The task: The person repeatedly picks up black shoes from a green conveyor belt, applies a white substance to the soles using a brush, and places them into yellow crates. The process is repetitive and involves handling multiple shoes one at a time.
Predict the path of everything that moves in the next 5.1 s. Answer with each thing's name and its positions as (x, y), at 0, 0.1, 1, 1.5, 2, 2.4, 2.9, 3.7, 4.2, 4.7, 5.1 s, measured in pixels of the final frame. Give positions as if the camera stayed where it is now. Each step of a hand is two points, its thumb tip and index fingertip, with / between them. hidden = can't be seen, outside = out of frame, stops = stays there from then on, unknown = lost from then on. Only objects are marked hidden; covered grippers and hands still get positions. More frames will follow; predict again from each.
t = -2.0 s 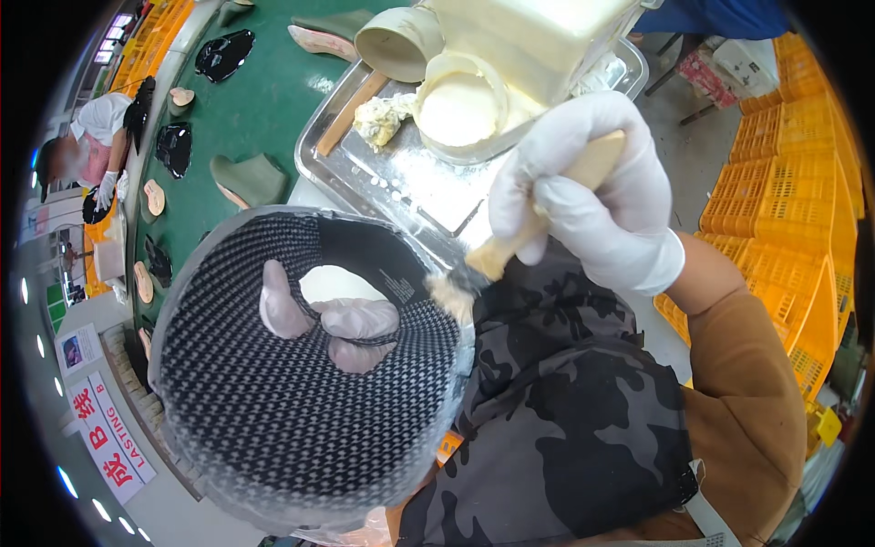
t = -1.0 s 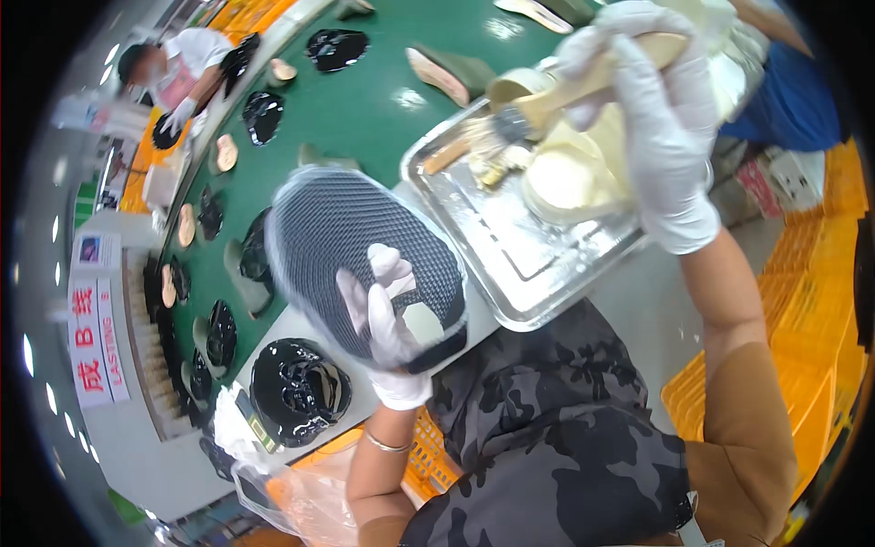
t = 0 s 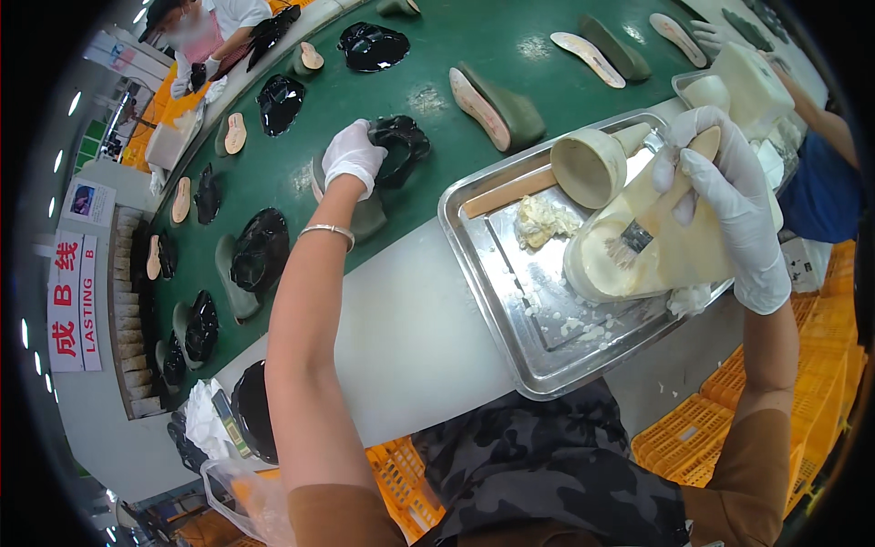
wooden-handled glue brush: (666, 196) (662, 194) (657, 176) (629, 254) (648, 292) (697, 310) (671, 296) (737, 303) (710, 291) (678, 319) (685, 341)
glossy black shoe upper: (392, 150) (389, 158) (357, 185) stops
glossy black shoe upper: (254, 408) (254, 408) (258, 494) (394, 510) (503, 406) (586, 396) (621, 392) (640, 423) (597, 412) (495, 382) (524, 397)
left hand: (379, 150)/(369, 132) (370, 154)/(363, 133) (296, 432)/(281, 414) (338, 434)/(309, 395) (442, 394)/(446, 333) (505, 391)/(527, 352) (518, 400)/(539, 356) (511, 410)/(511, 354) (500, 399)/(471, 342) (451, 368)/(410, 341) (492, 362)/(470, 312)
right hand: (688, 149)/(676, 141) (686, 148)/(675, 137) (687, 126)/(664, 112) (632, 256)/(635, 241) (661, 291)/(654, 276) (678, 307)/(683, 288) (645, 322)/(653, 303) (756, 281)/(753, 264) (754, 268)/(740, 247) (717, 301)/(708, 276) (689, 333)/(705, 301)

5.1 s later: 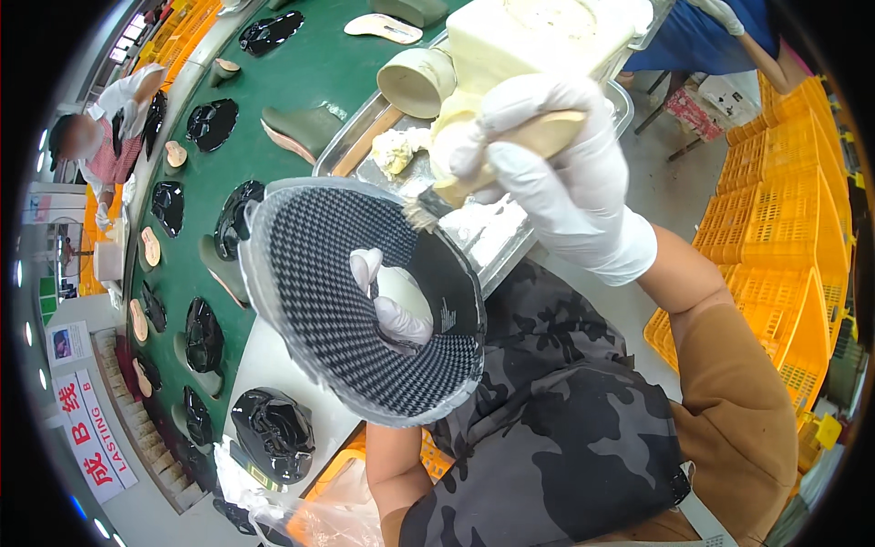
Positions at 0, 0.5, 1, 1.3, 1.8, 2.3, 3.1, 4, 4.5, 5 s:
wooden-handled glue brush: (492, 168) (465, 222) (504, 268) (507, 284) (456, 152) (492, 45) (412, 70) (484, 42) (481, 44) (499, 59)
glossy black shoe upper: (362, 301) (341, 302) (326, 346) (320, 350) (331, 285) (354, 279) (393, 300) (281, 145) (285, 128) (261, 164)
left hand: (387, 297)/(357, 263) (358, 290)/(317, 262) (343, 313)/(314, 311) (335, 312)/(306, 317) (357, 312)/(309, 294) (356, 316)/(327, 272) (387, 341)/(371, 289) (255, 150)/(238, 140) (257, 140)/(248, 129) (237, 439)/(226, 428)
right hand: (489, 157)/(489, 117) (453, 232)/(452, 191) (504, 254)/(506, 211) (511, 279)/(509, 236) (471, 132)/(477, 106) outside (409, 37)/(396, 34) outside/(475, 5) outside/(474, 7) outside/(475, 0)

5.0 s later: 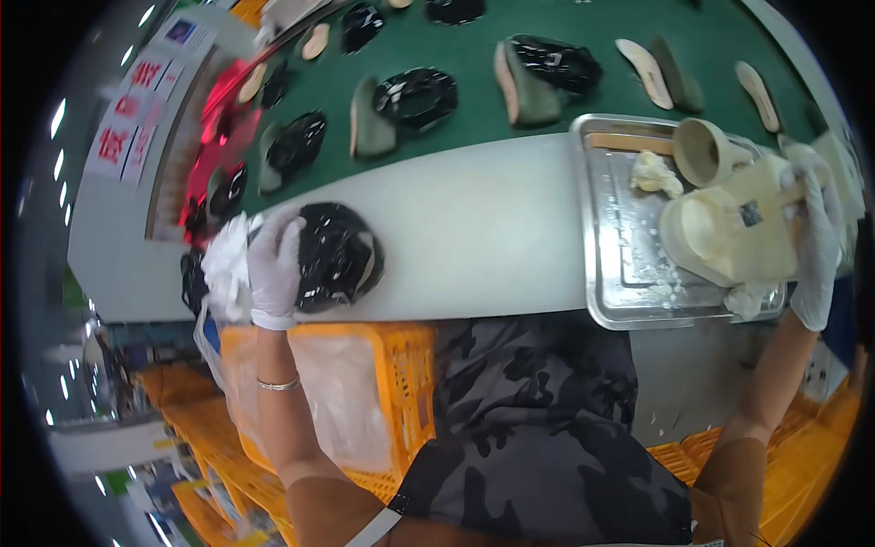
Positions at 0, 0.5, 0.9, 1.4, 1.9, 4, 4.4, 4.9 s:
wooden-handled glue brush: (775, 204) (775, 196) (772, 199) (756, 234) (728, 251) (799, 303) (777, 294) (782, 296)
glossy black shoe upper: (328, 256) (311, 254) (311, 255) (405, 211) (588, 272) (713, 290) (721, 274) (693, 251)
left hand: (296, 227)/(294, 209) (328, 268)/(326, 241) (329, 272)/(330, 251) (349, 238)/(328, 197) (519, 270)/(537, 232) (607, 308)/(613, 247) (611, 302)/(604, 230) (592, 268)/(604, 235)
right hand: (807, 173)/(796, 161) (808, 164)/(797, 158) (805, 161)/(797, 160) (773, 234)/(776, 221) (727, 258)/(732, 245) (819, 305)/(812, 283) (808, 281)/(797, 271) (797, 282)/(797, 268)

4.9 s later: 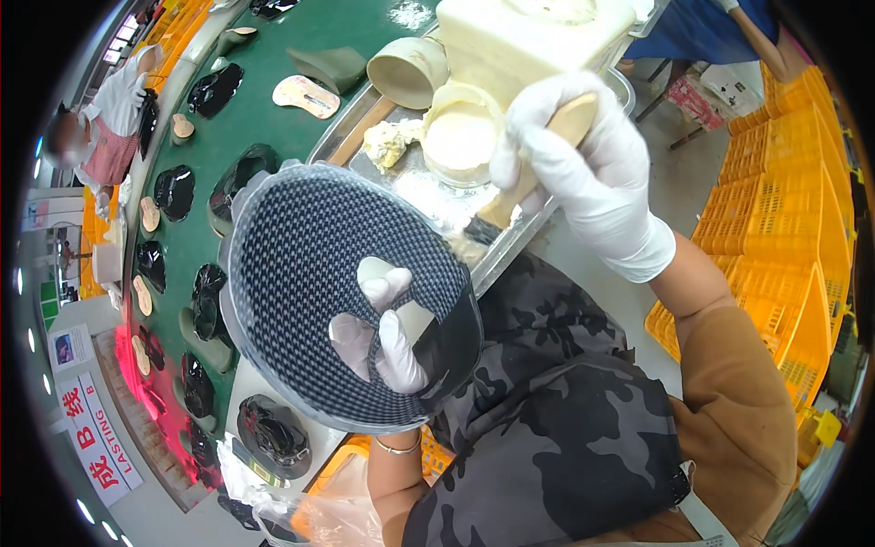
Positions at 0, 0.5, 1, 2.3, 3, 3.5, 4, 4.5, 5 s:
wooden-handled glue brush: (526, 178) (510, 150) (508, 176) (511, 20) (520, 29) (482, 80) (457, 85) (399, 130) (413, 206)
glossy black shoe upper: (351, 297) (373, 281) (363, 287) (302, 77) (364, 31) (285, 116) stops
glossy black shoe upper: (273, 436) (273, 436) (273, 436) (273, 436) (273, 436) (273, 436) (283, 423) (272, 438) (250, 401)
left hand: (374, 321)/(361, 284) (369, 284)/(357, 240) (368, 272)/(344, 242) (291, 107)/(269, 84) (343, 43)/(327, 32) (241, 365)/(231, 347) (282, 453)/(258, 450) (263, 481)/(245, 469) (240, 447)/(226, 423)
right hand: (529, 136)/(521, 116) (482, 141)/(497, 92) (489, 186)/(484, 136) outside (504, 24)/(505, 24) (461, 33)/(459, 31) (442, 33)/(422, 29) (381, 77)/(384, 74) (412, 213)/(400, 200)

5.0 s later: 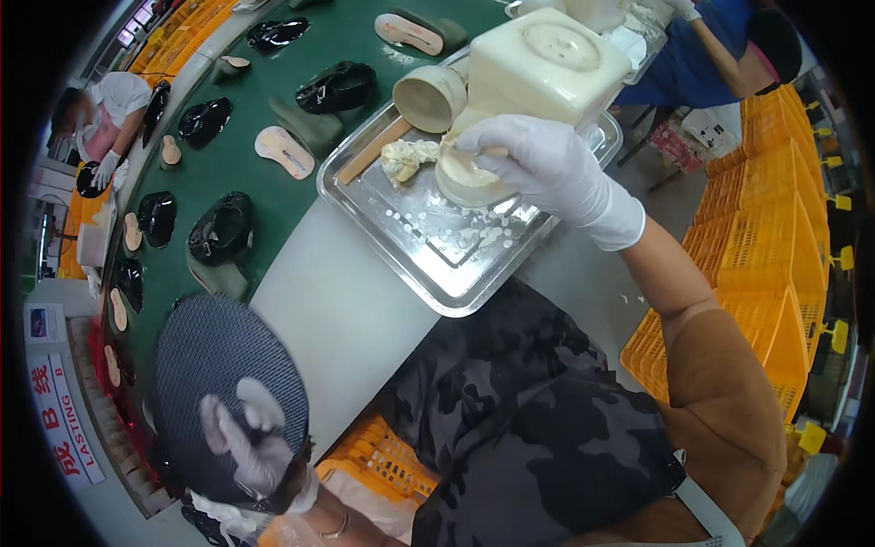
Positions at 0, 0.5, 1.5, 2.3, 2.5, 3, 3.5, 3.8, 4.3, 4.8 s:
wooden-handled glue brush: (485, 152) (518, 143) (518, 109) (553, 113) (515, 88) (539, 125) (531, 152) (535, 154) (576, 179) (569, 196)
glossy black shoe upper: (230, 399) (386, 308) (441, 298) (410, 278) (397, 285) (383, 268) (376, 245) (349, 265) (329, 319) (326, 327)
left hand: (226, 427)/(210, 396) (352, 315)/(370, 291) (435, 298)/(446, 269) (429, 297)/(392, 259) (419, 307)/(369, 268) (410, 282)/(378, 243) (399, 250)/(377, 220) (362, 264)/(351, 238) (373, 269)/(357, 242) (363, 254)/(382, 257)
right hand: (482, 159)/(477, 144) (530, 140)/(523, 127) (500, 119)/(503, 104) (578, 88)/(556, 84) (539, 62)/(522, 51) (547, 99)/(540, 87) (523, 146)/(522, 118) (527, 164)/(532, 129) (595, 150)/(570, 138) (562, 214)/(576, 168)

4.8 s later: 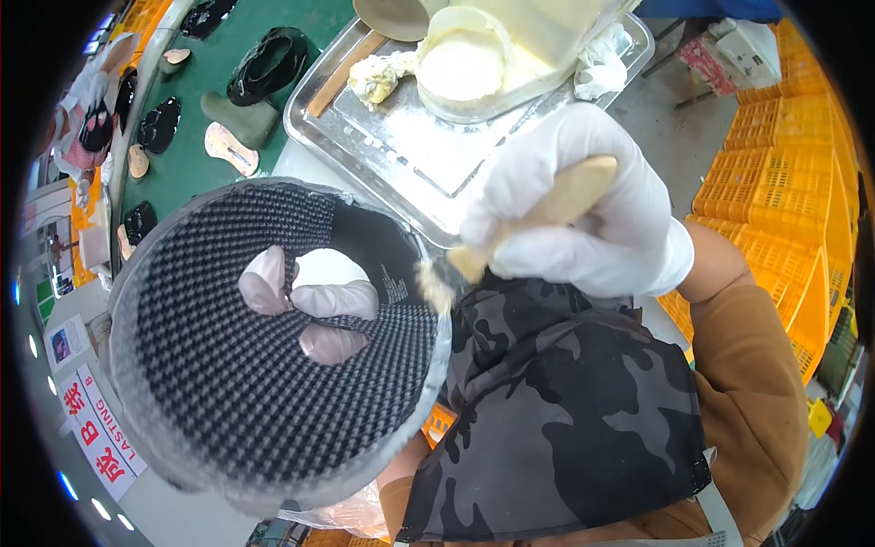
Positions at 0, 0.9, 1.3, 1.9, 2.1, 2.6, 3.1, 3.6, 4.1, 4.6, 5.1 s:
wooden-handled glue brush: (513, 232) outside outside outside outside outside outside outside outside outside outside
glossy black shoe upper: (280, 342) (301, 76) outside outside stops
left hand: (285, 289)/(296, 303) (276, 80)/(260, 57) outside outside (281, 145)/(271, 127) (246, 398)/(229, 400) (264, 390)/(237, 374) outside outside (282, 525)/(258, 523) outside/(220, 545)
right hand: (504, 253)/(527, 188) outside outside outside outside outside outside outside outside outside outside

